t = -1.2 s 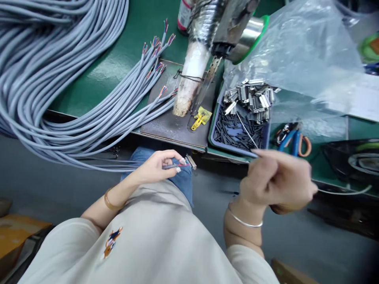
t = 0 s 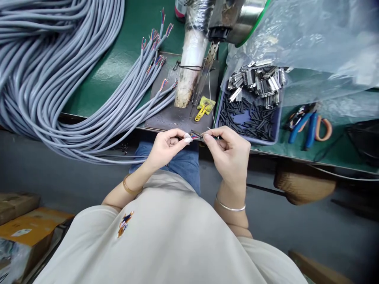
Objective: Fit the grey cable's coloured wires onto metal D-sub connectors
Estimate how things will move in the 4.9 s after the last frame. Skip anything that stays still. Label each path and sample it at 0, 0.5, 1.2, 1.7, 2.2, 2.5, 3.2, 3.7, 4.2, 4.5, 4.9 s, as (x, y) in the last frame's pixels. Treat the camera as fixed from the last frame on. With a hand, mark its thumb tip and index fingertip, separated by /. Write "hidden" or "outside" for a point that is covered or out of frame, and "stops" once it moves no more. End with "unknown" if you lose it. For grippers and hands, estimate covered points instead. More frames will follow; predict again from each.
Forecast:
grey cable with coloured wires: (127, 162) (127, 162) (123, 162) (126, 160) (127, 160) (127, 159) (129, 154) (128, 155) stops
metal D-sub connector: (198, 136) (197, 137) (196, 137) (192, 131) (189, 126) (188, 124) (190, 114) stops
left hand: (197, 140)/(188, 140) (196, 142)/(188, 143) (193, 147)/(190, 143) (192, 142)/(184, 143) (189, 135)/(180, 136) (188, 131)/(180, 131) (191, 120)/(182, 123) (193, 120)/(181, 122) (192, 121)/(181, 123) (191, 120)/(180, 121) (190, 125)/(180, 125)
right hand: (205, 135)/(204, 139) (205, 136)/(205, 142) (202, 136)/(202, 131) (198, 137)/(195, 128) (222, 133)/(225, 126) (196, 135)/(200, 138) (198, 126)/(201, 129) (196, 123)/(196, 125) (193, 123)/(195, 126) (192, 123)/(194, 126) (193, 125)/(194, 129)

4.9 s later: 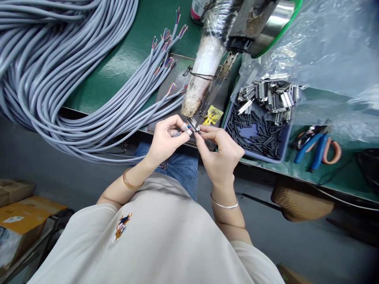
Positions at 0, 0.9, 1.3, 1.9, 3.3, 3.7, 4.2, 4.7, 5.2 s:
grey cable with coloured wires: (127, 162) (126, 166) (121, 171) (119, 173) hidden hidden hidden hidden hidden
metal D-sub connector: (194, 125) (197, 144) (196, 153) (194, 159) hidden hidden hidden hidden hidden
grey cable with coloured wires: (144, 114) (144, 114) (144, 114) (144, 114) (127, 158) (128, 157) (126, 159) (130, 156) (131, 156)
thin solder wire: hidden (208, 127) (209, 131) (245, 141) (218, 122) (214, 124) (211, 125) (209, 126) (209, 127)
left hand: (195, 134)/(184, 134) (190, 146)/(191, 149) (193, 150)/(189, 155) (191, 157)/(186, 161) (196, 154)/(191, 151) (191, 151)/(191, 149) (194, 156)/(191, 154) (191, 151)/(192, 151) (189, 152)/(194, 153)
right hand: (197, 135)/(198, 140) (201, 140)/(203, 144) (211, 141)/(214, 144) (261, 161)/(273, 150) (194, 158)/(187, 152) (199, 149)/(197, 150) (202, 147)/(201, 152) stops

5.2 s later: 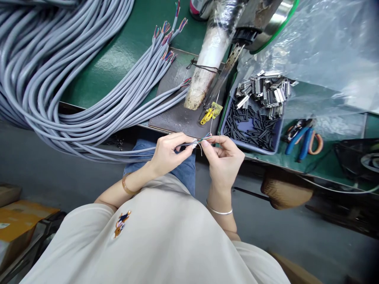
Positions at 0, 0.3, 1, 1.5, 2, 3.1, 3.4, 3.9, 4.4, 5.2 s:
left hand: (193, 145)/(197, 146) (194, 144)/(197, 146) (196, 143)/(199, 143) (195, 146)/(200, 144) (196, 146)/(200, 145) (193, 145)/(195, 144) (194, 145)/(191, 143) (201, 142)/(196, 139) (197, 141)/(190, 140) (198, 144)/(188, 141)
right hand: (202, 141)/(204, 143) (203, 141)/(203, 144) (205, 140)/(204, 141) (203, 140)/(204, 144) (200, 143)/(203, 146) (202, 142)/(202, 145) (200, 141)/(199, 143) (201, 141)/(201, 142) (196, 142)/(196, 143) (195, 142)/(193, 142)

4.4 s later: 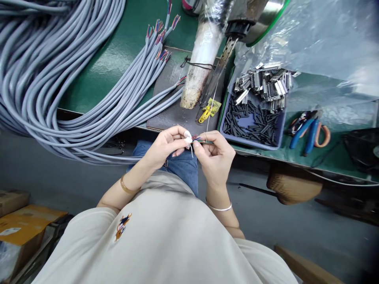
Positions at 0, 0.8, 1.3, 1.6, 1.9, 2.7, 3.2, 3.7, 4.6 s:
grey cable with coloured wires: (127, 158) (127, 158) (129, 159) (131, 158) (130, 159) (124, 159) (106, 160) (108, 161) (134, 166)
thin solder wire: (209, 117) (209, 117) (209, 118) (209, 119) (210, 119) (208, 121) (209, 129) (211, 126) hidden
left hand: (195, 141)/(188, 140) (196, 144)/(187, 141) (200, 148)/(192, 141) (195, 144)/(191, 147) (198, 145)/(190, 147) (188, 143)/(180, 144) (148, 156)/(148, 155) (159, 153)/(152, 154) (207, 177)/(214, 188)
right hand: (194, 141)/(194, 143) (193, 142)/(192, 142) (196, 144)/(196, 147) (197, 142)/(197, 146) (198, 141)/(198, 146) (200, 147)/(196, 147) (204, 153)/(200, 144) (203, 148)/(206, 149) (282, 122)/(284, 125)

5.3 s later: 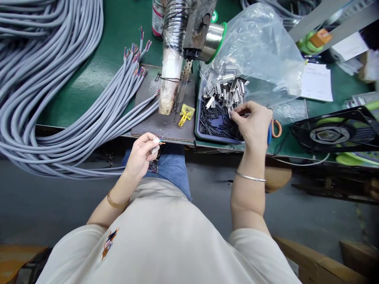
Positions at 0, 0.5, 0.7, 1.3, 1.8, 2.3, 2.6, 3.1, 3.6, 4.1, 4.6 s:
grey cable with coloured wires: (107, 170) (109, 170) (110, 171) (111, 171) (112, 170) (112, 170) (110, 170) (115, 168) (117, 163) stops
metal D-sub connector: hidden hidden (240, 105) (206, 139) (190, 136) (179, 142) (188, 132) (185, 131) (179, 129) stops
thin solder wire: hidden hidden hidden (205, 109) (190, 96) stops
left hand: (162, 142)/(155, 144) (165, 142)/(158, 146) (166, 142)/(160, 145) (175, 143)/(167, 146) (174, 139)/(168, 142) (178, 148)/(174, 150) (171, 137)/(167, 140) (178, 138)/(171, 141) (181, 131)/(170, 136) stops
right hand: (229, 114)/(234, 114) (225, 118)/(229, 117) (237, 113)/(239, 114) (202, 141)/(209, 145) (198, 134)/(201, 137) (182, 142)/(185, 145) (192, 140)/(192, 140) (189, 141)/(190, 141) (187, 136)/(188, 140) (189, 133)/(192, 137) (186, 135)/(189, 139)

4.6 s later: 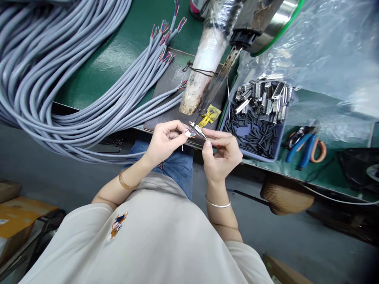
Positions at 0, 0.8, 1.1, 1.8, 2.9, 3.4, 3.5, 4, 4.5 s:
left hand: (199, 136)/(186, 138) (193, 133)/(186, 136) (192, 136)/(186, 138) (190, 133)/(184, 135) (190, 133)/(184, 135) (192, 137)/(184, 139) (192, 138)/(183, 139) (193, 133)/(184, 135) (193, 131)/(185, 134)
right hand: (205, 141)/(207, 146) (203, 139)/(204, 145) (203, 141)/(204, 147) (202, 138)/(203, 142) (198, 138)/(198, 142) (199, 138)/(201, 142) (199, 138)/(200, 142) (199, 138)/(199, 142) (196, 136)/(198, 138)

